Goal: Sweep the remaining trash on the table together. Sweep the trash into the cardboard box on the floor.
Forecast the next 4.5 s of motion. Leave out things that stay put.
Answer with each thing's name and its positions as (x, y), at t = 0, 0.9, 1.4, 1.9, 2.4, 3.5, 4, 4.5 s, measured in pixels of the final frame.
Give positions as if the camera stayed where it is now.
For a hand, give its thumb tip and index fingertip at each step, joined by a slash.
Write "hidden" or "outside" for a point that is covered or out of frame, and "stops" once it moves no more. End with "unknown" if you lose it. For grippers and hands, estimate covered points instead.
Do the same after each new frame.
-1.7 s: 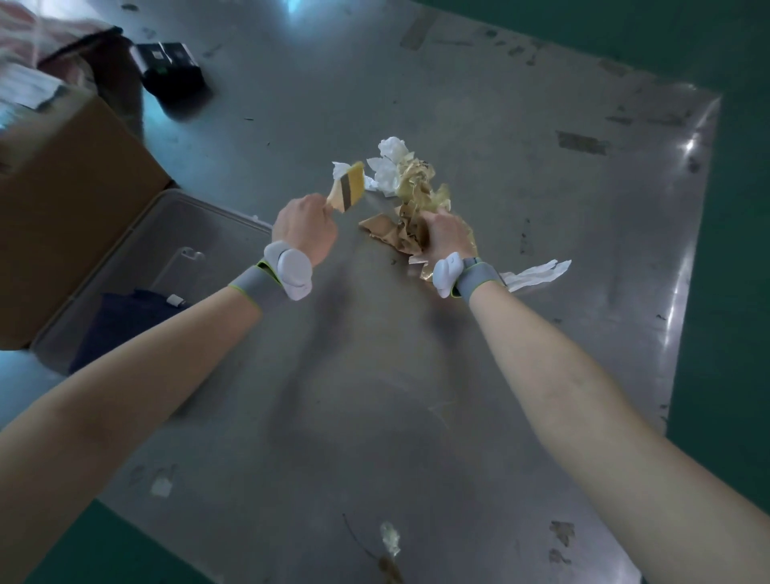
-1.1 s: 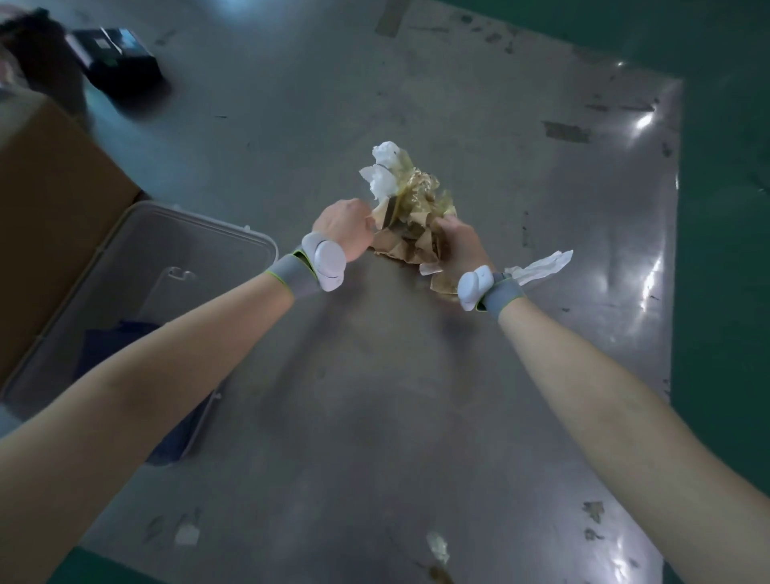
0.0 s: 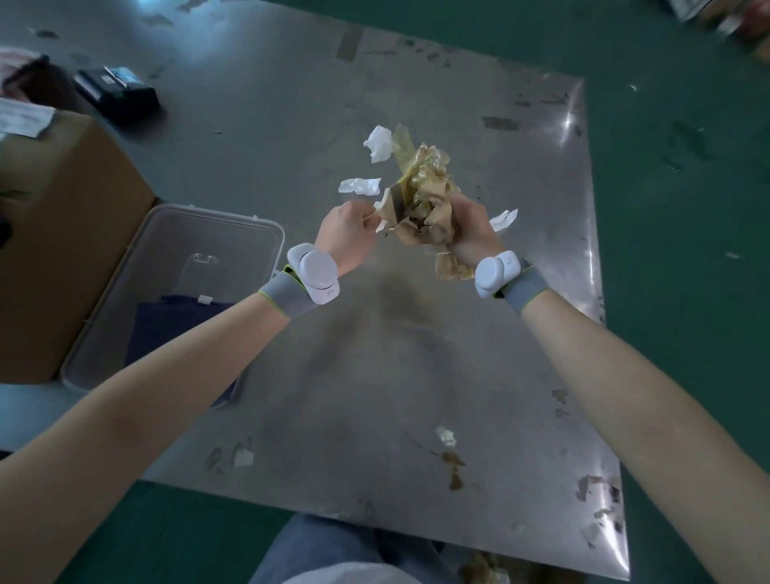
wooden paintbrush with yellow bristles: (393, 204) (530, 399) (567, 505) outside outside outside outside outside
bunch of crumpled brown tape and paper: (423, 199) (557, 372) (598, 482) outside outside outside outside outside
left hand: (368, 219)/(358, 230) (498, 411)/(478, 429) (534, 504)/(521, 498) outside outside (496, 572)/(497, 581) outside (506, 581)/(496, 580)
right hand: (434, 235)/(421, 212) (568, 444)/(584, 452) (588, 576)/(604, 544) outside outside outside outside outside

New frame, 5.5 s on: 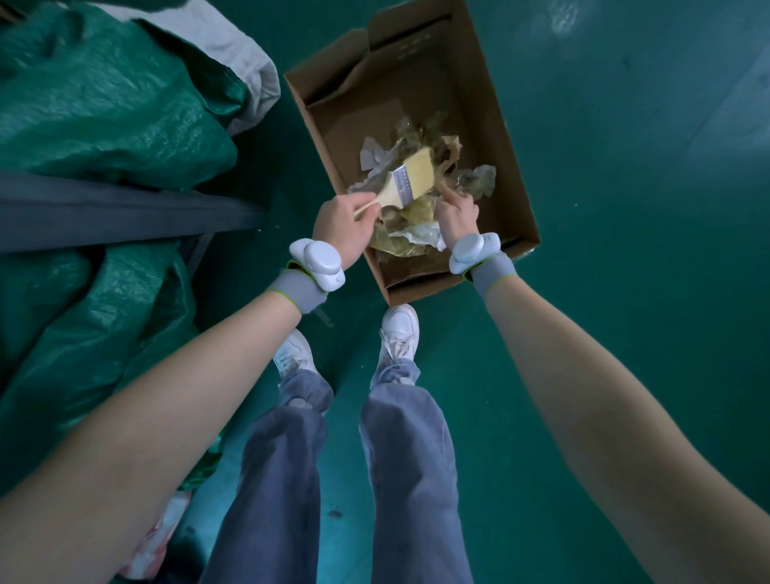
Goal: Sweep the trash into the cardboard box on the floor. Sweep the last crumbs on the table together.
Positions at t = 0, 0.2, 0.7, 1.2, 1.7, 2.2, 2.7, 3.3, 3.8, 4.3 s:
wooden paintbrush with yellow bristles: (399, 187) (416, 188) (356, 212) (165, 343) hidden hidden hidden hidden hidden hidden
left hand: (375, 203)/(378, 200) (386, 199)/(387, 194) (337, 230)/(339, 246) (138, 417)/(165, 446) unknown
right hand: (439, 210)/(430, 194) (433, 220)/(422, 222) (461, 220)/(447, 210) (445, 321)/(399, 321) unknown

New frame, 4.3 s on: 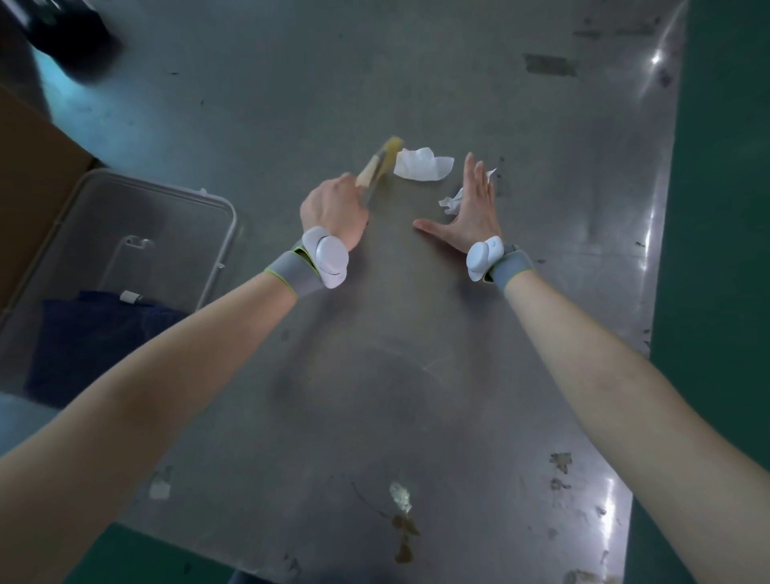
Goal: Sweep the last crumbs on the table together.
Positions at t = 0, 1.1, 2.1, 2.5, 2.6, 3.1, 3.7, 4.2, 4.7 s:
wooden paintbrush with yellow bristles: (377, 167) (397, 243) (349, 506) (341, 511) (355, 516) (372, 546) (360, 535) (352, 518) (351, 520)
crumpled white paper scrap: (423, 165) (443, 226) (509, 576) (452, 488) (434, 471) (403, 477) (395, 473) (420, 483) (395, 485)
long twisted white paper strip: (463, 195) (445, 236) outside (446, 523) (429, 505) (398, 508) (388, 505) (411, 513) (385, 513)
left hand: (352, 185)/(346, 192) (362, 264)/(354, 281) (300, 525)/(293, 526) (303, 534)/(293, 540) (316, 535)/(308, 534) (337, 556)/(321, 581) (328, 551)/(312, 572) (321, 526)/(312, 546) (321, 529)/(314, 549)
right hand: (415, 222)/(474, 159) (456, 252)/(442, 240) outside (445, 547)/(453, 506) (435, 533)/(443, 485) (402, 530)/(418, 490) (389, 523)/(411, 496) (407, 533)/(417, 481) (378, 518)/(395, 513)

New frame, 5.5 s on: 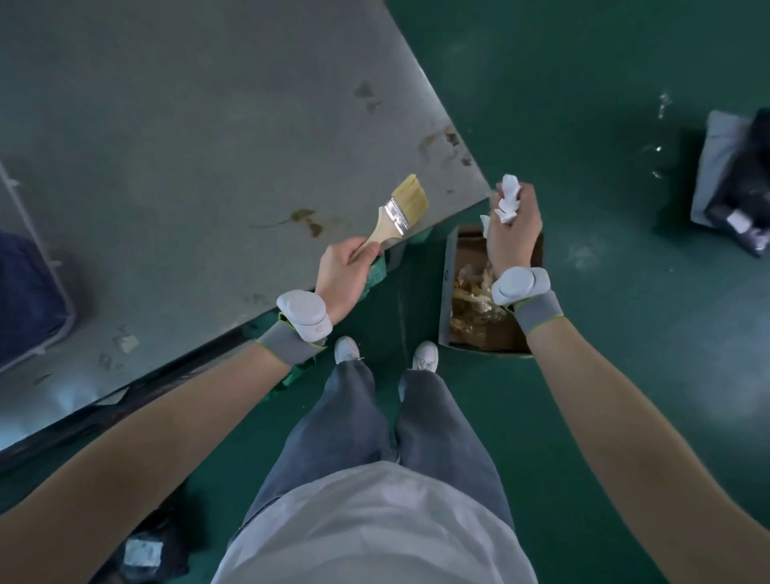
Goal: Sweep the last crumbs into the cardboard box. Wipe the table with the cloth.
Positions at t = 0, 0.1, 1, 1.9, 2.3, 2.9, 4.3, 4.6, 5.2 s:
wooden paintbrush with yellow bristles: (396, 216) (445, 229) (481, 283) (476, 282) (466, 274) (170, 290) outside outside outside
crumpled white paper scrap: (508, 199) (554, 223) (512, 322) hidden hidden hidden hidden hidden hidden
long twisted white paper strip: (505, 207) (551, 231) (531, 317) hidden hidden hidden hidden hidden hidden
dark blue cloth: (26, 295) (26, 295) (26, 295) (26, 295) (26, 295) (26, 295) (26, 295) (26, 295) outside
left hand: (374, 245)/(383, 259) (419, 254)/(425, 267) (472, 288)/(467, 296) (466, 292)/(457, 310) (448, 291)/(433, 320) (191, 339)/(182, 372) outside outside outside
right hand: (503, 210)/(504, 210) (544, 229)/(548, 230) (522, 311)/(515, 316) (516, 323)/(515, 323) (515, 280)/(515, 296) (271, 242)/(279, 267) (22, 270)/(66, 273) (28, 272)/(53, 270) outside

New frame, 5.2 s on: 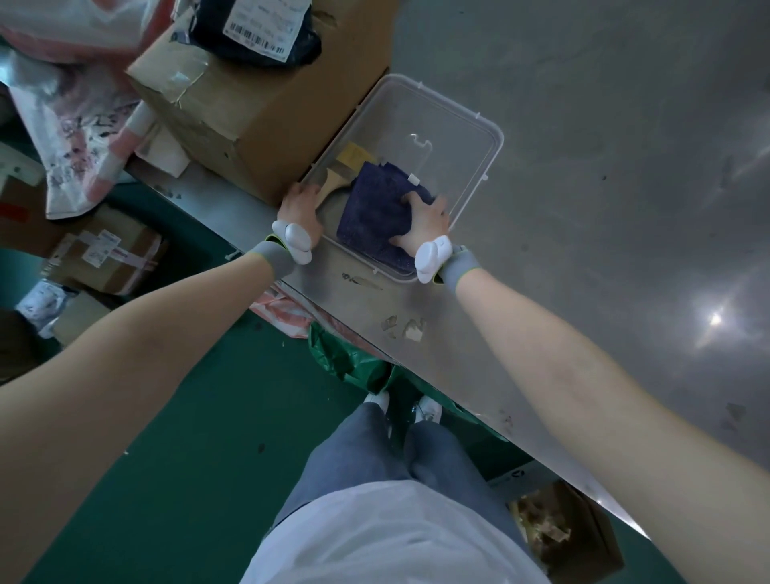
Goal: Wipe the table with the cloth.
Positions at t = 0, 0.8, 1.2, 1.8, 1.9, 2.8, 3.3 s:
dark blue cloth: (385, 214) (557, 222) (582, 233) (682, 353) (643, 314) (406, 166) (400, 210)
left hand: (309, 217)/(316, 189) (460, 283)/(455, 246) (491, 293)/(489, 255) (485, 291)/(486, 257) (480, 285)/(480, 252) (341, 248)/(341, 236) (338, 229)/(332, 225)
right hand: (393, 236)/(402, 209) (517, 251)/(549, 224) (589, 276)/(573, 246) (651, 371)/(651, 348) (624, 345)/(625, 320) (408, 207)/(404, 182) (429, 223)/(435, 193)

